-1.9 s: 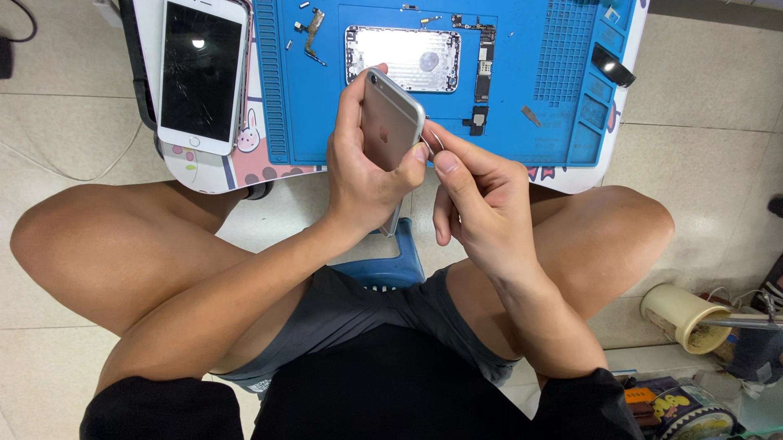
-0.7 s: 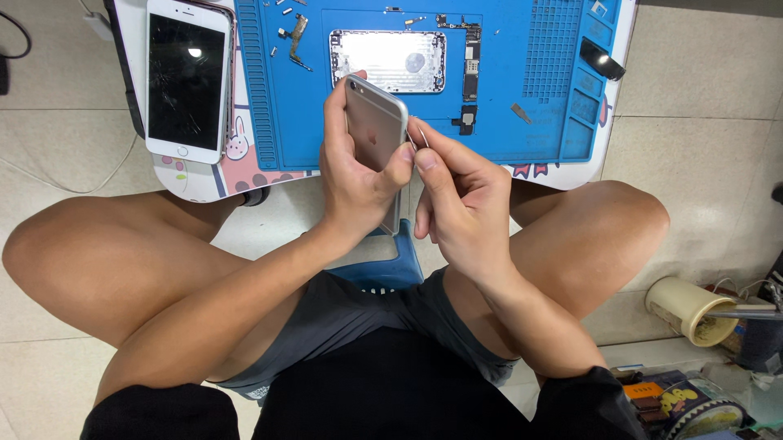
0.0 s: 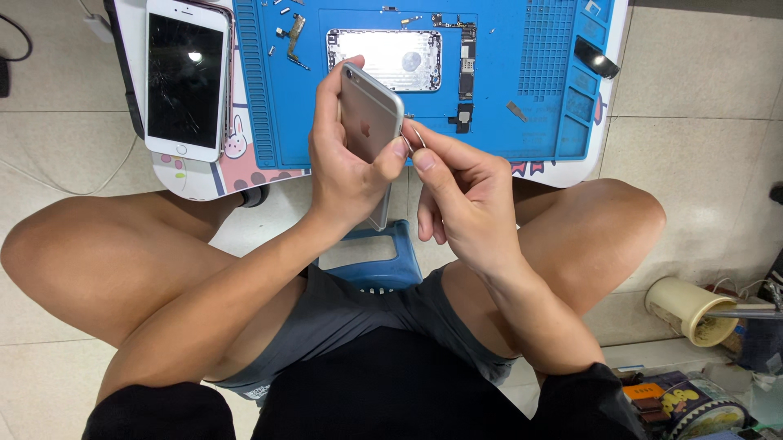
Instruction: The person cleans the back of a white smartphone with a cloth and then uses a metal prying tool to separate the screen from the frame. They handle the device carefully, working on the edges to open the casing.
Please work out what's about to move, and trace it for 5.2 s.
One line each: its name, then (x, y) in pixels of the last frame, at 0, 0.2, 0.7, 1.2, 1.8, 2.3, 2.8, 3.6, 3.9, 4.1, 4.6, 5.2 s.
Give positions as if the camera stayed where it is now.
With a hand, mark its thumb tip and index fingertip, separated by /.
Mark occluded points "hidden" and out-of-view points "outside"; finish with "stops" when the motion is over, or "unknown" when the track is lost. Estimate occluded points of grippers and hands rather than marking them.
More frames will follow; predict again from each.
white and silver smartphone: (372, 130) (377, 134) (370, 143) (363, 147) (340, 164) (293, 150) (256, 156) (195, 129) (120, 55) (217, 57) (382, 130) (421, 112)
curved metal tweezers: (423, 158) (444, 173) (434, 180) (425, 174) (481, 129) (577, 62) (569, 41) (627, 99) (672, 103) (649, 111) (528, 124) (517, 134)
left hand: (403, 142)/(361, 66) (410, 159)/(373, 60) (402, 155)/(383, 73) (385, 134)/(383, 79) (324, 111)/(380, 69) (268, 90)/(320, 55) (230, 101)/(269, 66) (103, 44)/outside outside outside (407, 61)/(419, 31) (468, 132)/(432, 57)
right hand: (425, 157)/(406, 127) (444, 157)/(412, 132) (439, 164)/(407, 135) (425, 159)/(396, 133) (492, 111)/(466, 81) (588, 24)/(570, 14) outside (649, 63)/(629, 54) (698, 75)/(680, 63) (670, 88)/(652, 79) (532, 101)/(520, 93) (530, 100)/(484, 74)

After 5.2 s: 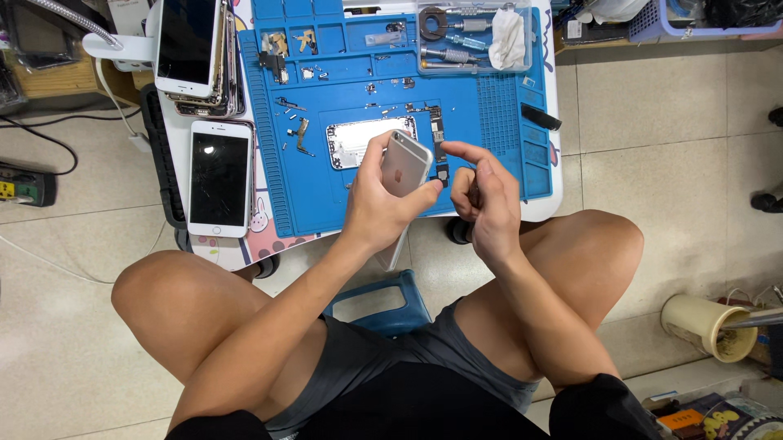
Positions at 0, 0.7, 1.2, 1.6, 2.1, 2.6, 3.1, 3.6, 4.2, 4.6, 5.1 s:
white and silver smartphone: (403, 181) (394, 181) (394, 179) (391, 174) (390, 173) (390, 169) (389, 168) (388, 167) (394, 168) (389, 175) (393, 187)
curved metal tweezers: (478, 188) (440, 195) (439, 198) (437, 195) (437, 194) (431, 192) (431, 193) (429, 193) (436, 188) (452, 204) (444, 211)
left hand: (440, 191)/(406, 140) (433, 189)/(397, 135) (432, 196)/(392, 131) (432, 196)/(382, 127) (429, 193)/(377, 125) (426, 187)/(370, 125) (425, 185)/(368, 127) (427, 183)/(370, 126) (431, 189)/(377, 128) (424, 182)/(394, 134) (424, 195)/(414, 135)
right hand: (481, 163)/(446, 148) (430, 185)/(422, 162) (435, 189)/(422, 169) (435, 187)/(423, 167) (435, 186)/(421, 173) (428, 185)/(423, 212) (428, 184)/(424, 214) (428, 187)/(412, 184) (430, 181)/(419, 168) (438, 190)/(425, 175) (433, 209)/(421, 181)

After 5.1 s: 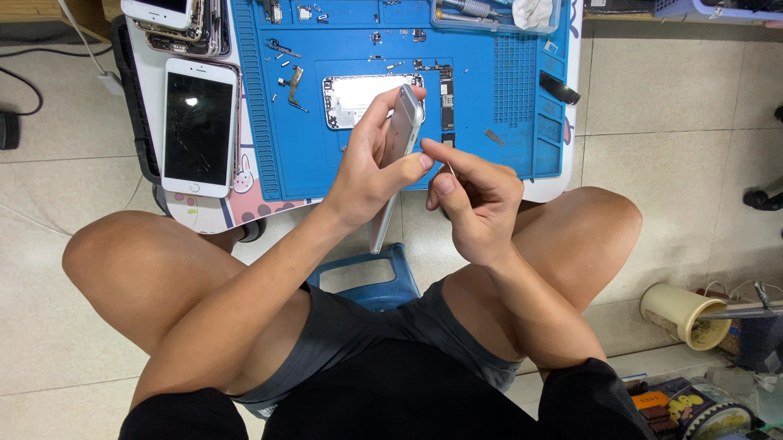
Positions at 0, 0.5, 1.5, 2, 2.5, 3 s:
white and silver smartphone: (398, 153) (380, 169) (330, 135) (328, 127) (306, 115) (333, 122)
curved metal tweezers: (454, 183) (462, 176) (548, 1) (509, 11) stops
left hand: (432, 163)/(424, 94) (399, 127)/(420, 94) (303, 77)/(357, 41) (295, 60)/(343, 35) (228, 54)/(315, 8) (244, 52)/(328, 18)
right hand: (441, 179)/(430, 148) (455, 169)/(439, 137) outside (487, 1)/outside (433, 52)/(417, 47) (382, 168)/(375, 180)

